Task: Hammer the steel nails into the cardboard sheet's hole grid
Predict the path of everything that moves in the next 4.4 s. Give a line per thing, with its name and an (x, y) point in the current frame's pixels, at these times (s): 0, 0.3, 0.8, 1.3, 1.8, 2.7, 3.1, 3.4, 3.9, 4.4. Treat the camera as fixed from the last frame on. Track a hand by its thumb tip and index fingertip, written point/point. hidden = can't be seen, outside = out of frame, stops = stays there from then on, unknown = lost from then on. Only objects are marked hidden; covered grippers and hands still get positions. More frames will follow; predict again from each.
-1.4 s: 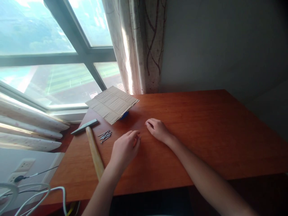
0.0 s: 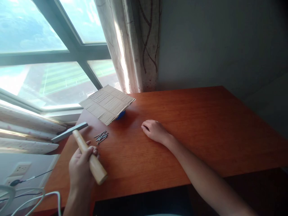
wooden-handled hammer: hidden (96, 141) (164, 120) (178, 123) (175, 124) (173, 125) stops
cardboard sheet with hole grid: (108, 104) (108, 104) (108, 104) (108, 104) (108, 104) (108, 102) (142, 120) (143, 125) stops
right hand: (143, 127)/(143, 131) (145, 119)/(144, 123) (160, 106)/(161, 104) (168, 106)/(168, 105) (168, 108)/(169, 106) (187, 96)/(182, 104) (162, 107)/(161, 106) (157, 113)/(155, 109) (145, 129)/(141, 124) (167, 104)/(164, 104)

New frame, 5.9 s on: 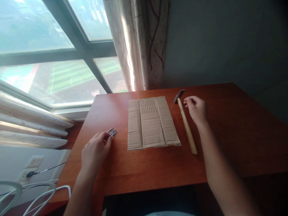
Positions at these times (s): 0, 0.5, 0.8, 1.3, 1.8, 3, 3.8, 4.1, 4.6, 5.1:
bunch of steel nails: (111, 133) (110, 134) (110, 133) (113, 127) (113, 126) (118, 122) (115, 120) stops
left hand: (110, 138)/(109, 140) (112, 135)/(109, 134) (110, 135)/(108, 131) (113, 129)/(113, 127) (113, 128)/(114, 124) (121, 119)/(119, 115) (118, 117)/(117, 115) (114, 120)/(116, 117) (119, 119)/(119, 117) (118, 120)/(118, 117)

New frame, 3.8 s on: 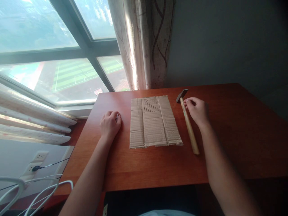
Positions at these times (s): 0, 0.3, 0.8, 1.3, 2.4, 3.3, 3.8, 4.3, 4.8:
bunch of steel nails: (117, 118) (116, 120) (117, 120) (116, 120) (115, 123) stops
left hand: (120, 115)/(119, 113) (116, 118)/(118, 115) (121, 117)/(121, 115) (120, 118)/(120, 116) (118, 123)/(118, 118) (114, 128)/(114, 127) (112, 122)/(113, 123) (114, 121)/(113, 123) (145, 109)/(144, 107)
right hand: (187, 101)/(184, 103) (187, 101)/(183, 103) (187, 100)/(183, 103) (187, 101)/(183, 103) (188, 101)/(188, 103) (181, 108)/(182, 109) (181, 108)/(181, 109) (181, 108)/(181, 109) (180, 108)/(180, 108)

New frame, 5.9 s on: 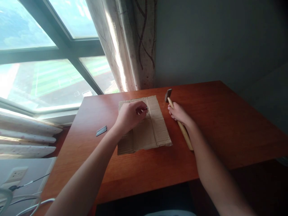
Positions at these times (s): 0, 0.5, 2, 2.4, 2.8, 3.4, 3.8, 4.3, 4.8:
wooden-handled hammer: (179, 121) (179, 120) (175, 107) (175, 109) (175, 108) (172, 111) (173, 111) (174, 111) (173, 117)
left hand: (145, 112)/(145, 112) (146, 113)/(146, 114) (146, 113)/(148, 114) (144, 114)/(147, 113) (142, 119)/(143, 115) stops
right hand: (168, 108)/(169, 107) (168, 107)/(170, 109) (164, 108)/(176, 115) (164, 109)/(175, 116) (164, 107)/(176, 115) (163, 111)/(173, 118) (163, 112)/(171, 119) (164, 111)/(170, 117) (162, 115)/(171, 121)

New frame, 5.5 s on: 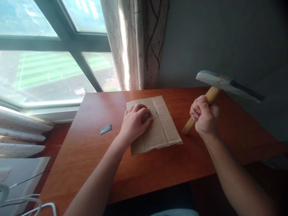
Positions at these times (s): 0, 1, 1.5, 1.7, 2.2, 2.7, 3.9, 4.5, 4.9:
wooden-handled hammer: (206, 103) (208, 100) (209, 101) (209, 101) (209, 102) (209, 101) (209, 102) (187, 107) (185, 101)
steel nail: hidden hidden hidden hidden hidden (142, 108) (155, 111) stops
left hand: (150, 118)/(150, 114) (104, 127)/(105, 128) (105, 126)/(106, 129) unknown
right hand: (200, 97)/(201, 111) (208, 92)/(204, 106) (208, 94)/(204, 107) (209, 94)/(205, 107) (207, 95)/(204, 107) (208, 95)/(204, 108) (207, 95)/(204, 107) (179, 104)/(184, 111) (171, 101)/(182, 111)

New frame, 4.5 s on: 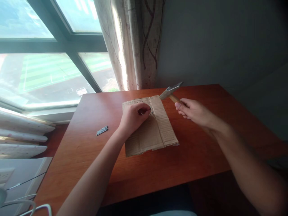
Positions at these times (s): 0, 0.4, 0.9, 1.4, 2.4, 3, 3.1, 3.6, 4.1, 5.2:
wooden-handled hammer: (184, 107) (179, 101) (177, 108) (179, 108) (175, 112) (201, 98) (203, 98) (203, 99) (201, 101) (203, 101)
left hand: (148, 112)/(150, 112) (149, 112)/(151, 112) (149, 112)/(150, 114) (149, 113)/(150, 114) (149, 116)/(149, 111) (131, 105)/(132, 103) (117, 105)/(118, 103) (102, 128)/(102, 129) unknown
right hand: (174, 104)/(180, 111) (165, 101)/(178, 111) (163, 107)/(178, 116) (165, 107)/(178, 116) (163, 111)/(175, 119) (198, 88)/(197, 107) (200, 89)/(198, 107) (199, 91)/(200, 107) (198, 93)/(197, 107) (199, 93)/(200, 108)

